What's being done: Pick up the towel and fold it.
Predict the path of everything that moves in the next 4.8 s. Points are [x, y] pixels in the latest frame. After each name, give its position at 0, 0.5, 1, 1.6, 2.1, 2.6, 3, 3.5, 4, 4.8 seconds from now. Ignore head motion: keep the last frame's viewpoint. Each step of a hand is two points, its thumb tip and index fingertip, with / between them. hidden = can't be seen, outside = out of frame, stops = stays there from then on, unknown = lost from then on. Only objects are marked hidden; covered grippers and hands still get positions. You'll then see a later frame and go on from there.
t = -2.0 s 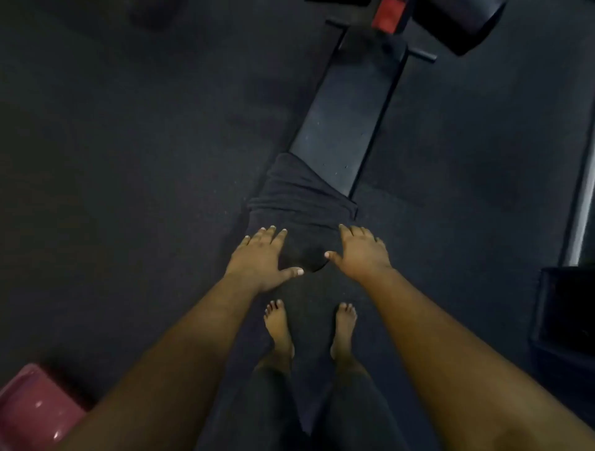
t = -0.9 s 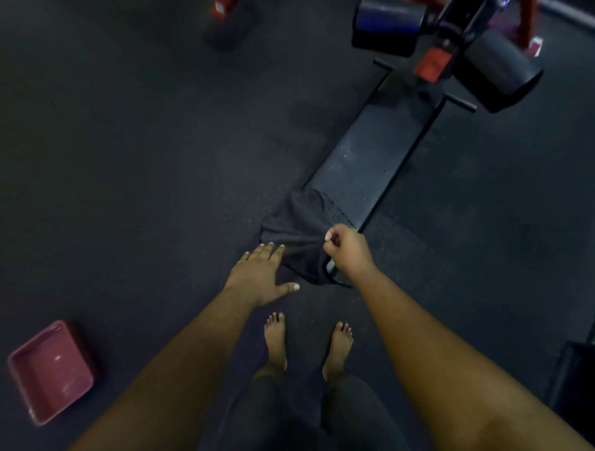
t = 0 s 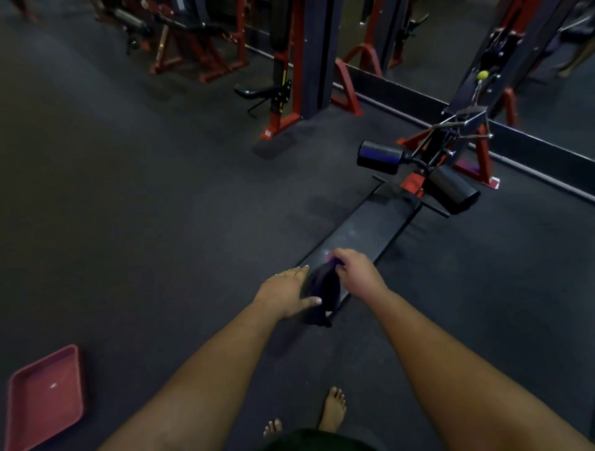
dark grey towel with green underside: [323, 292] [314, 291] [311, 283] [313, 291] [322, 304] [319, 284] [284, 296] [307, 258] [318, 261] [324, 268]
left hand: [321, 298]/[306, 262] [283, 253]/[285, 263] [261, 256]/[274, 243] [290, 249]/[284, 259] [318, 278]/[313, 278] [300, 269]/[306, 253] [276, 252]/[293, 238] [256, 247]/[274, 236] [266, 202]/[268, 192] [281, 241]/[258, 231]
right hand: [341, 267]/[328, 264] [312, 263]/[331, 251] [383, 243]/[382, 245] [350, 258]/[338, 238] [332, 257]/[330, 255] [334, 243]/[327, 246] [343, 276]/[343, 257] [357, 247]/[358, 231] [328, 257]/[328, 239] [352, 245]/[368, 230]

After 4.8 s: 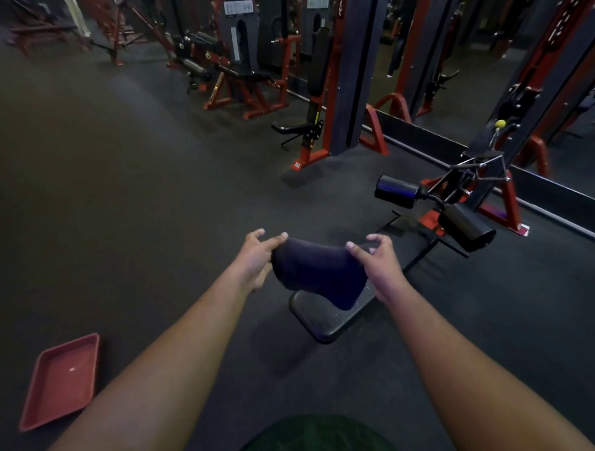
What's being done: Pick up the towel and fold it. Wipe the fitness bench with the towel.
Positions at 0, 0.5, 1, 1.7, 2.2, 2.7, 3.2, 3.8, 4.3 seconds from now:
dark grey towel with green underside: [322, 270] [333, 258] [347, 246] [328, 297] [337, 315] [333, 322] [335, 318] [328, 311] [325, 308]
left hand: [285, 237]/[268, 230] [304, 246]/[294, 218] [317, 227]/[314, 224] [308, 271]/[307, 271] [310, 301]/[307, 291] [315, 302]/[311, 288] [311, 303]/[305, 289] [299, 310]/[292, 297] [301, 309]/[299, 293]
right hand: [345, 248]/[362, 239] [364, 239]/[366, 224] [376, 231]/[381, 225] [347, 290]/[349, 285] [318, 327]/[329, 317] [331, 321]/[349, 322] [325, 320]/[334, 310] [314, 320]/[318, 306] [311, 311]/[314, 297]

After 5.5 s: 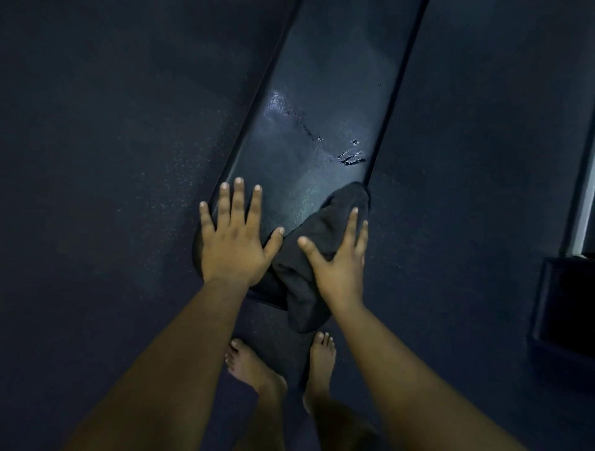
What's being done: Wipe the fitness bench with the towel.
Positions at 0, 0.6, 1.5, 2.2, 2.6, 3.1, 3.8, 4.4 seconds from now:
dark grey towel with green underside: [324, 253] [336, 202] [364, 150] [381, 84] [338, 35] [372, 44] [382, 89] [401, 17]
left hand: [278, 227]/[251, 186] [278, 227]/[251, 187] [298, 193]/[268, 159] [319, 132]/[296, 92] [323, 132]/[290, 93] [323, 133]/[290, 94] [338, 90]/[311, 50] [345, 51]/[319, 20]
right hand: [310, 227]/[357, 201] [308, 186]/[321, 150] [350, 152]/[354, 115] [354, 64]/[378, 41] [302, 30]/outside [340, 44]/[340, 12] [377, 63]/[407, 51] [379, 7]/outside

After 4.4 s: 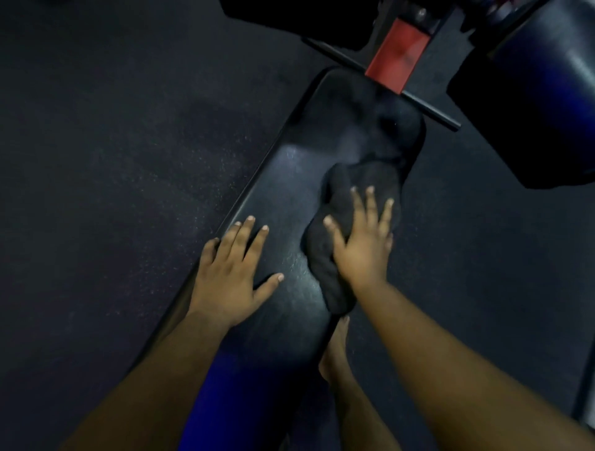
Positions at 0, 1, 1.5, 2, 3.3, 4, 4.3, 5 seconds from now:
dark grey towel with green underside: [351, 231] [376, 136] [337, 121] [319, 202] outside outside outside outside
left hand: [278, 268]/[259, 223] [318, 208]/[294, 167] [293, 229]/[262, 193] [255, 330]/[224, 288] outside unknown
right hand: [326, 222]/[352, 192] [344, 116]/[364, 87] [306, 116]/[310, 87] [302, 211]/[304, 172] outside/[302, 439] outside outside outside

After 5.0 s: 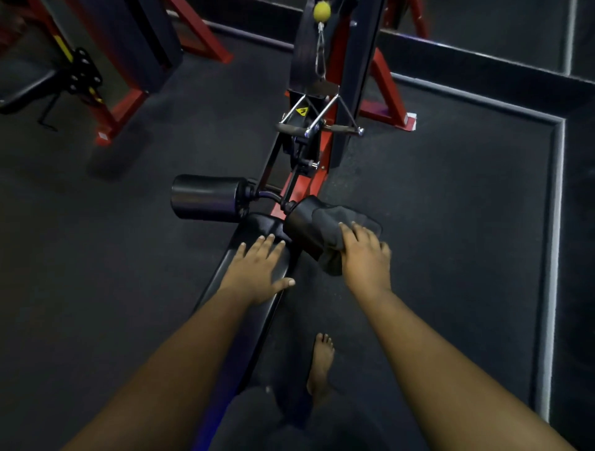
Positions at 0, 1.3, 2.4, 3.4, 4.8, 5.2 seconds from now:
dark grey towel with green underside: [340, 237] [332, 232] [336, 233] [210, 169] [200, 177] [205, 181]
left hand: [293, 274]/[280, 236] [302, 217]/[300, 193] [296, 224]/[293, 197] [202, 205]/[176, 198] [215, 207]/[172, 197] [214, 208]/[173, 197]
right hand: [347, 246]/[344, 221] [322, 204]/[331, 204] [318, 220]/[332, 210] [209, 187]/[204, 169] [207, 197]/[194, 182] [191, 190]/[183, 176]

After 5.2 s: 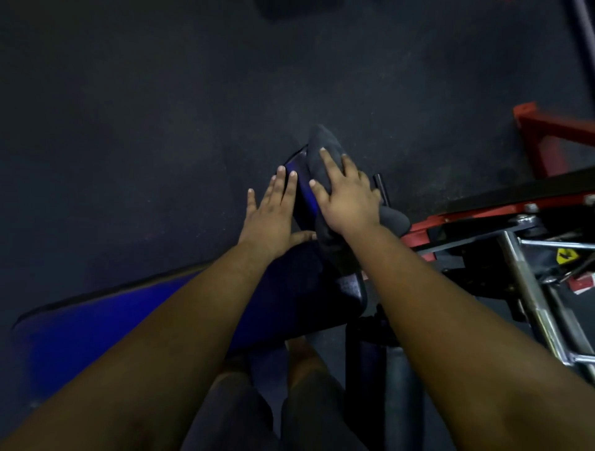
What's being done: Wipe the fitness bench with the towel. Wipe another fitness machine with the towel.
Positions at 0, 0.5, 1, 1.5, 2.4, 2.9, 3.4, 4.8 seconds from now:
dark grey towel with green underside: [342, 191] [347, 259] outside outside outside outside outside outside
left hand: [316, 233]/[289, 171] [292, 307]/[260, 231] outside outside outside outside outside outside
right hand: [316, 186]/[327, 155] [331, 267]/[341, 232] outside outside outside outside outside outside

